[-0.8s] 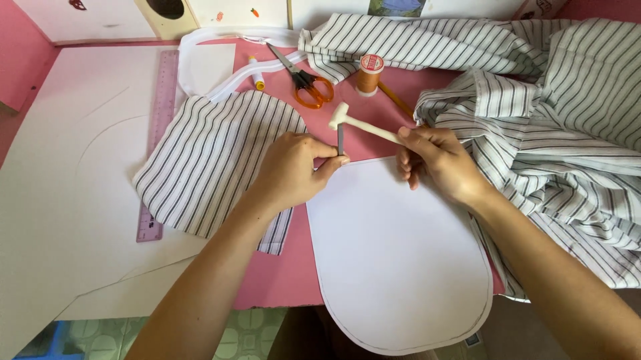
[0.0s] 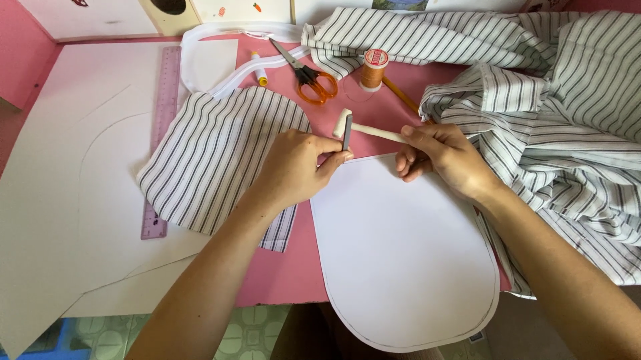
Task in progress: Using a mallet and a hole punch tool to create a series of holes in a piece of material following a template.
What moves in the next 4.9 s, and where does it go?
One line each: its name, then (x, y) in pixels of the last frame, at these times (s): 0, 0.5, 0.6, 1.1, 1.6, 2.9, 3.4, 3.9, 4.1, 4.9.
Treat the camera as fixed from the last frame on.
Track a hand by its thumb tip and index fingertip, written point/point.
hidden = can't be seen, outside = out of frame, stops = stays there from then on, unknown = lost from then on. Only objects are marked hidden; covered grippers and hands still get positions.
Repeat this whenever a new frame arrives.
small wooden mallet: (373, 131) (390, 108) (410, 98) (445, 107) (389, 113) (378, 121) (378, 122) (400, 107) (399, 125) (373, 120)
left hand: (341, 155)/(343, 163) (342, 159)/(342, 165) (341, 159)/(341, 167) (348, 156)/(331, 168) (341, 162)/(341, 166) (339, 157)/(334, 168) (339, 157)/(328, 172) (339, 160)/(334, 171) (349, 159)/(325, 172) (338, 152)/(336, 162)
right hand: (399, 129)/(404, 158) (434, 109)/(424, 150) (450, 103)/(434, 147) (472, 119)/(463, 157) (429, 115)/(426, 156) (405, 121)/(409, 155) (405, 120)/(409, 155) (435, 109)/(424, 151) (442, 126)/(448, 161) (406, 119)/(407, 155)

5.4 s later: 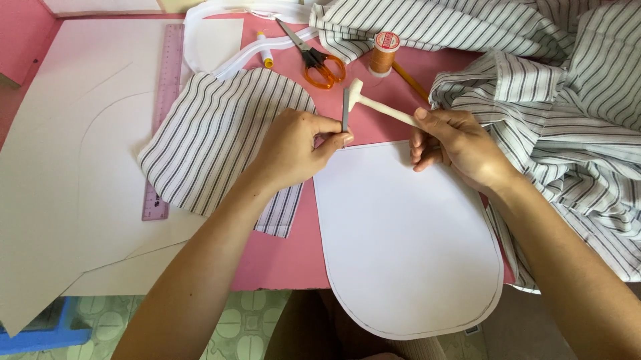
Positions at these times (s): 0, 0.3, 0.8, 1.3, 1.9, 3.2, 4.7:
small wooden mallet: (383, 108) (382, 110) (381, 109) (382, 110) (382, 110) (396, 115) (392, 110)
gray metal hole punch tool: (346, 112) (352, 121) (353, 123) (351, 119) (354, 121) (356, 126) (346, 127)
left hand: (344, 135)/(344, 145) (343, 144)/(339, 153) stops
right hand: (414, 107)/(413, 144) (412, 110)/(414, 144) (412, 112)/(414, 146) (412, 110)/(412, 144) (412, 109)/(414, 145) (432, 116)/(439, 155) (463, 90)/(465, 75)

